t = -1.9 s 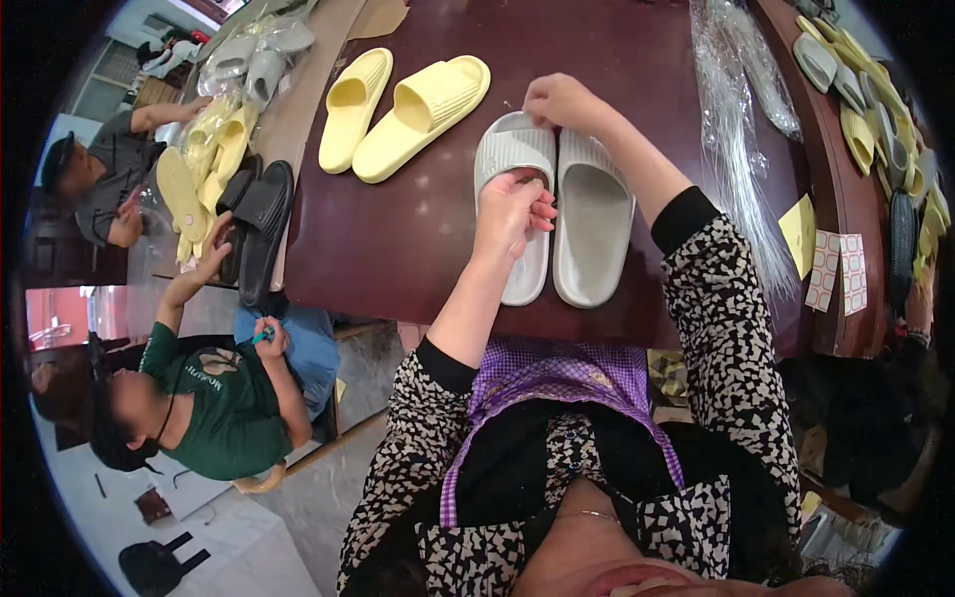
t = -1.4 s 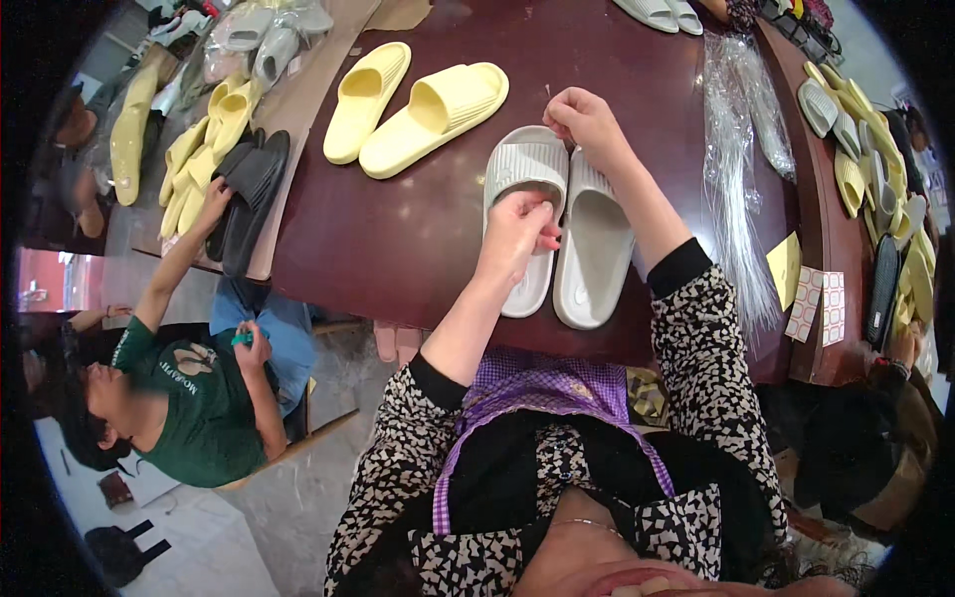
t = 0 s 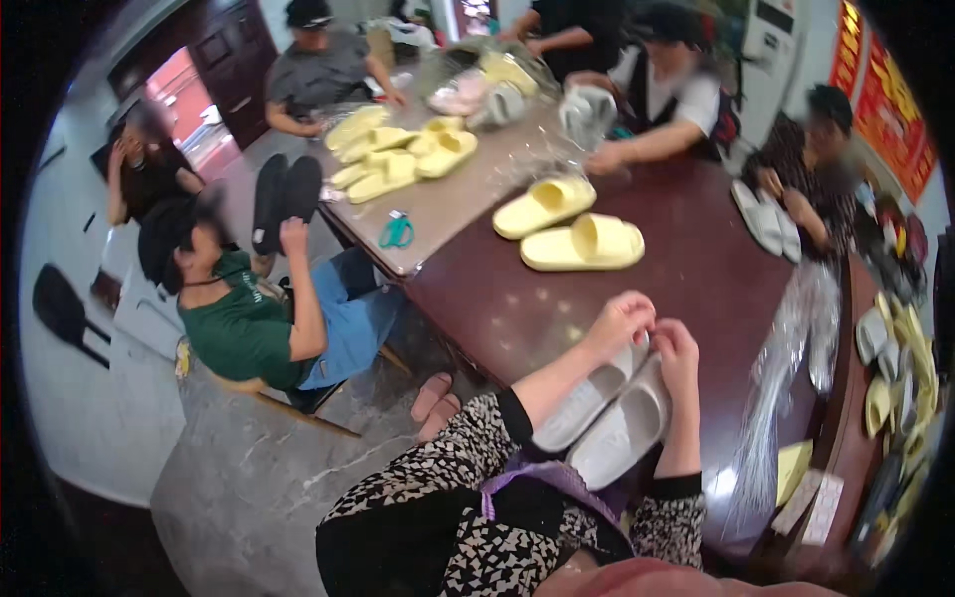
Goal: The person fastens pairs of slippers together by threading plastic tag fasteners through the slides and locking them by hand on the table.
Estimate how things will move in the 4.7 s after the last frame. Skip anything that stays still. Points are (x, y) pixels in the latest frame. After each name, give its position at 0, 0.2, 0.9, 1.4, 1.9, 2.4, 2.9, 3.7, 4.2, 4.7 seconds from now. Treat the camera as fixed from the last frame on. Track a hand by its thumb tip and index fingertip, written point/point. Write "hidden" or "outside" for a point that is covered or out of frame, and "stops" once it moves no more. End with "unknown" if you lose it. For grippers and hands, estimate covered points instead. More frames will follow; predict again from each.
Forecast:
light gray slipper: (585, 400) (585, 400) (585, 400) (585, 400) (585, 400) (585, 400) (585, 400) (585, 400) (599, 389) (833, 374)
light gray slipper: (624, 424) (624, 424) (624, 424) (624, 424) (624, 424) (624, 424) (624, 424) (629, 446) (637, 415) (866, 374)
clear plastic tag fastener: (651, 331) (659, 322) (668, 332) (669, 332) (668, 335) (667, 334) (664, 340) (659, 362) hidden hidden
left hand: (650, 311)/(651, 312) (653, 305)/(655, 306) (655, 324)/(656, 324) (656, 325)/(658, 324) (653, 333)/(653, 332) (651, 335)/(654, 335) (653, 340)/(655, 340) (582, 305)/(583, 298) (593, 322)/(596, 314) (566, 235)/(561, 223)
right hand: (661, 333)/(658, 329) (664, 328)/(663, 324) (666, 339)/(667, 335) (666, 340)/(667, 335) (665, 344)/(666, 341) (667, 343)/(672, 333) (662, 344)/(668, 333) (651, 424)/(662, 416) (619, 393)/(638, 398) (869, 385)/(875, 375)

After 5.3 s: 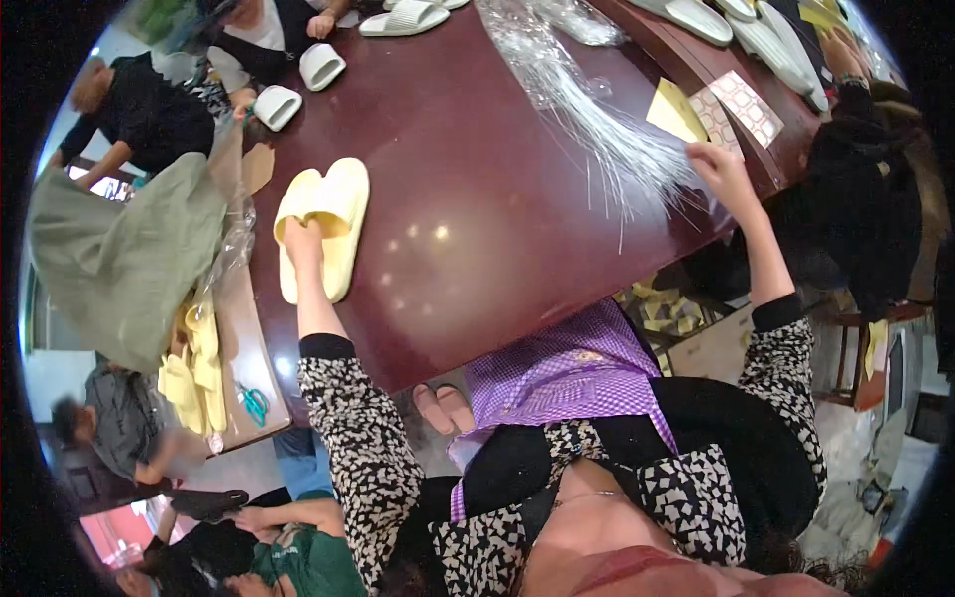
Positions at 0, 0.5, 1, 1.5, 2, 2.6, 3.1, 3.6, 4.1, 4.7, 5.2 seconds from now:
yellow slipper: (340, 224) (472, 197) stops
yellow slipper: (298, 231) (419, 251) (427, 242) (434, 230) (432, 256) stops
clear plastic tag fastener: hidden hidden (555, 134) (557, 141) hidden hidden (364, 237) (521, 257) (519, 265) (532, 291) (531, 242)
left hand: (314, 218)/(302, 221) (442, 227)/(420, 229) (434, 210)/(421, 201) (466, 194)/(457, 176) (492, 209)/(477, 199) (459, 214)/(462, 209) (436, 260)/(440, 255) (509, 270)/(518, 266) (526, 270)/(535, 266) (548, 300)/(558, 298) (507, 266)/(518, 263)
right hand: (697, 156)/(690, 146) (556, 118)/(552, 110) (554, 109)/(549, 99) (575, 116)/(565, 105) (603, 97)/(590, 89) (565, 178)/(556, 174) (565, 189)/(554, 182) (536, 217)/(521, 229) (591, 214)/(572, 203) (575, 252)/(558, 247) (546, 223)/(538, 230)

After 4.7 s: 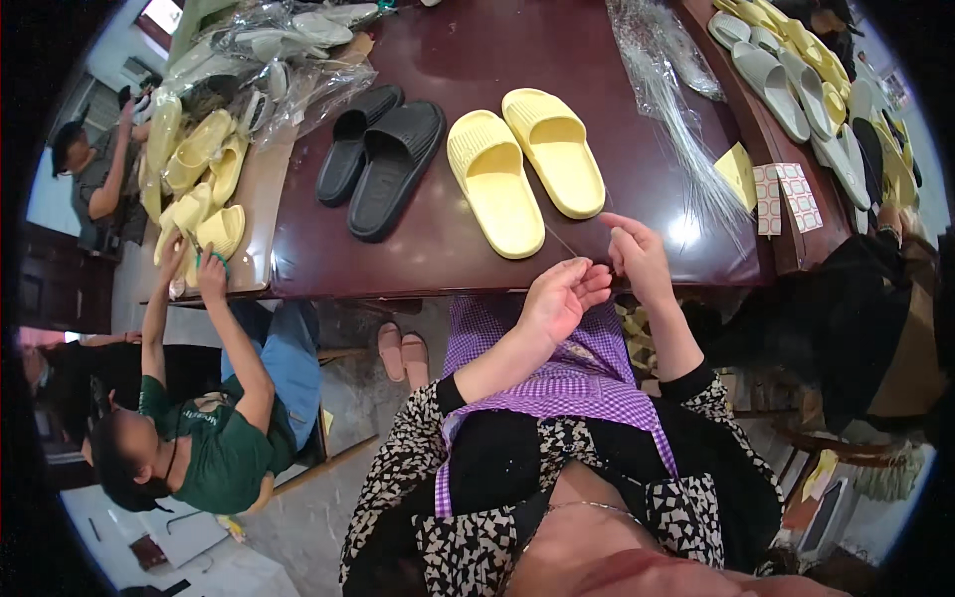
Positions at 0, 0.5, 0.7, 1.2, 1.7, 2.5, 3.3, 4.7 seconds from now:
yellow slipper: (494, 182) (494, 182) (494, 182) (494, 182) (494, 182) (493, 173) (496, 176) (530, 217)
clear plastic tag fastener: (567, 248) (583, 208) (567, 180) (534, 158) (532, 150) (491, 119) (482, 113) (514, 111)
left hand: (578, 261)/(588, 263) (554, 217)/(564, 220) (539, 183)/(549, 187) (520, 160)/(527, 166) (522, 158)/(530, 164) (515, 156)/(521, 162) (516, 159)/(524, 162) (508, 104)/(510, 105)
right hand: (618, 230)/(604, 221) (602, 198)/(591, 202) (579, 165)/(577, 177) (548, 139)/(550, 139) (583, 103)/(582, 99) (480, 104)/(478, 104) (491, 112)/(492, 112) (524, 125)/(527, 129)

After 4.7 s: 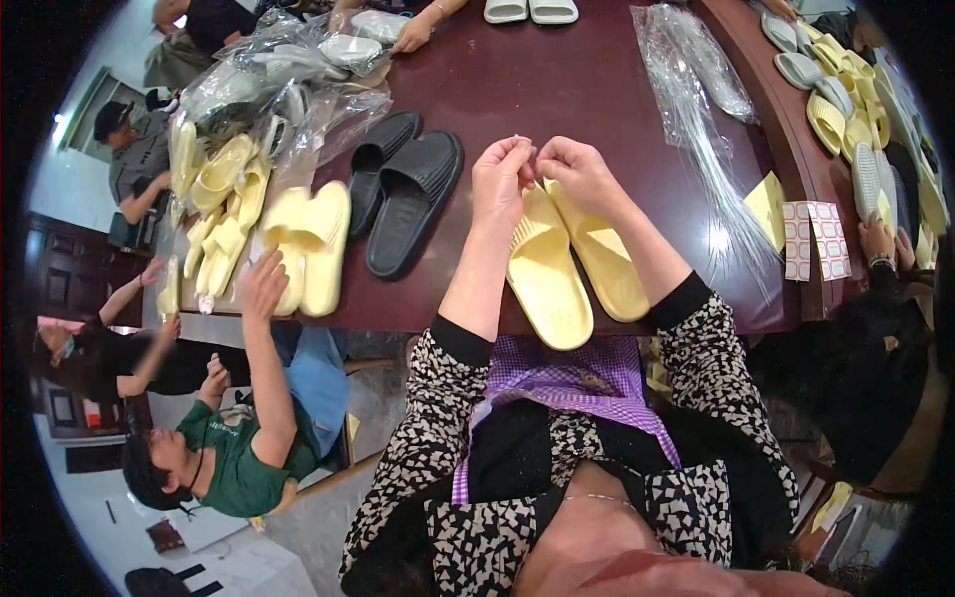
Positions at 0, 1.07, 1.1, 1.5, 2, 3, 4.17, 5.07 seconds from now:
yellow slipper: (600, 246) (600, 246) (600, 246) (600, 246) (600, 246) (600, 246) (584, 224) (773, 148)
yellow slipper: (543, 264) (543, 264) (543, 264) (543, 264) (543, 264) (543, 264) (530, 260) (818, 115)
yellow slipper: (324, 246) (324, 246) (324, 246) (324, 246) (324, 246) (324, 246) (337, 229) (557, 193)
yellow slipper: (284, 246) (284, 246) (284, 246) (284, 246) (284, 246) (284, 246) (309, 253) (489, 197)
clear plastic tag fastener: (531, 149) (558, 162) (557, 162) (560, 161) (560, 163) (572, 160) hidden hidden
left hand: (524, 142)/(527, 142) (554, 160)/(554, 163) (554, 160)/(555, 163) (556, 161)/(554, 164) (556, 162)/(555, 165) (569, 162)/(572, 164) (323, 229)/(315, 217) (516, 160)/(515, 151)
right hand: (542, 165)/(545, 168) (567, 166)/(561, 162) (567, 165)/(561, 161) (569, 166)/(564, 161) (571, 167)/(564, 161) (578, 160)/(576, 149) (560, 239)/(573, 238) (744, 166)/(748, 163)

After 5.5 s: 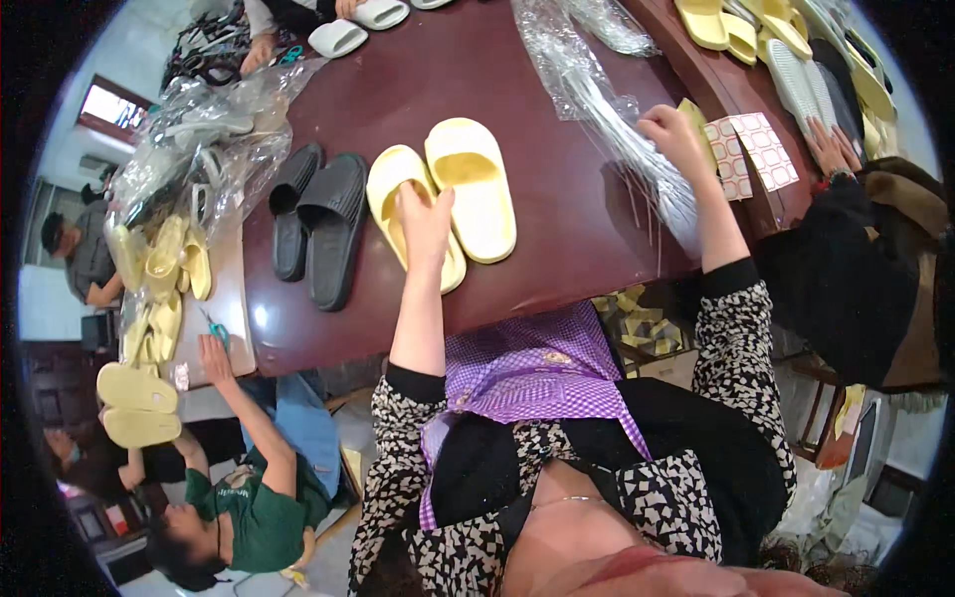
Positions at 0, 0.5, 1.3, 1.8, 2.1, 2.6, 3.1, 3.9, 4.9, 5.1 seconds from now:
clear plastic tag fastener: (633, 131) (652, 63) (584, 185) (553, 155) (500, 235) (443, 225) (472, 196) (525, 283) (468, 235) (469, 225)
left hand: (446, 191)/(426, 186) (441, 184)/(426, 191) (570, 181)/(580, 169) (542, 174)/(551, 172) (490, 231)/(497, 229) (434, 233)/(447, 230) (451, 236)/(452, 226) (495, 298)/(493, 292) (487, 304)/(486, 285) (477, 273)/(475, 265)
right hand: (639, 122)/(643, 123) (681, 80)/(673, 82) (594, 182)/(603, 186) (567, 120)/(562, 87) (556, 102)/(555, 78) (494, 134)/(483, 125) (489, 134)/(485, 142) (529, 235)/(536, 243) (500, 218)/(501, 229) (494, 201)/(495, 212)

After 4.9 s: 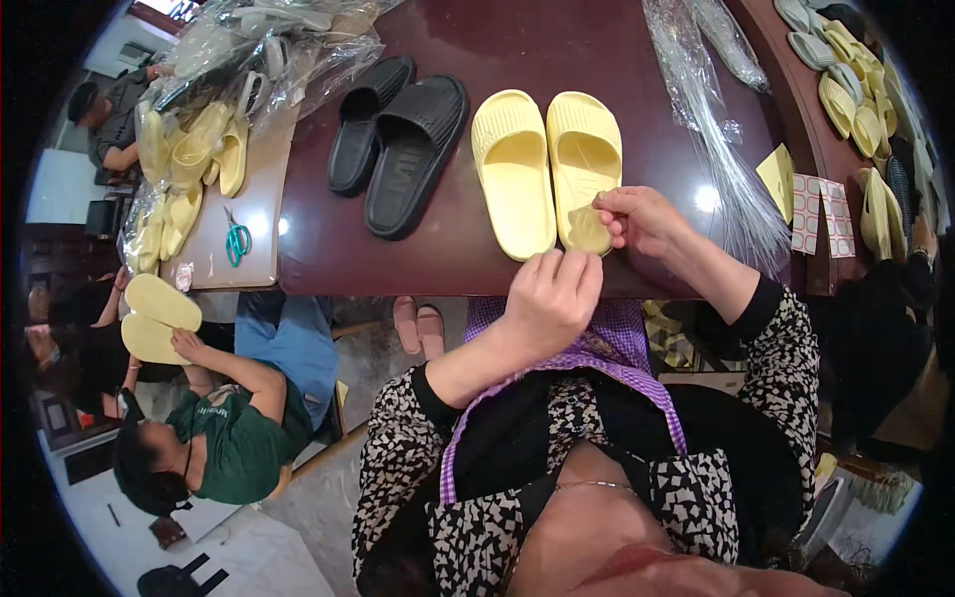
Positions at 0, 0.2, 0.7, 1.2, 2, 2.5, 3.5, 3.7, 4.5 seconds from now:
yellow slipper: (513, 173) (513, 173) (513, 173) (513, 173) (513, 173) (515, 176) (522, 177) (522, 171) (520, 204)
clear plastic tag fastener: (571, 201) (571, 192) (475, 177) (570, 100) (566, 157) (559, 88) (521, 90) (518, 86) (533, 102)
left hand: (580, 278)/(588, 260) (569, 243)/(571, 234) (557, 187)/(552, 190) (567, 185)/(564, 191) (608, 195)/(606, 196) (532, 166)/(531, 162) (543, 159)/(538, 156) (544, 155)/(541, 152) (541, 184)/(541, 173)
right hand: (600, 195)/(598, 206) (598, 177)/(595, 188) (613, 149)/(601, 158) (625, 85)/(621, 82) (591, 86)/(593, 86) (572, 95)/(571, 91) (531, 93)/(538, 88) (528, 89)/(529, 86) (541, 112)/(538, 107)

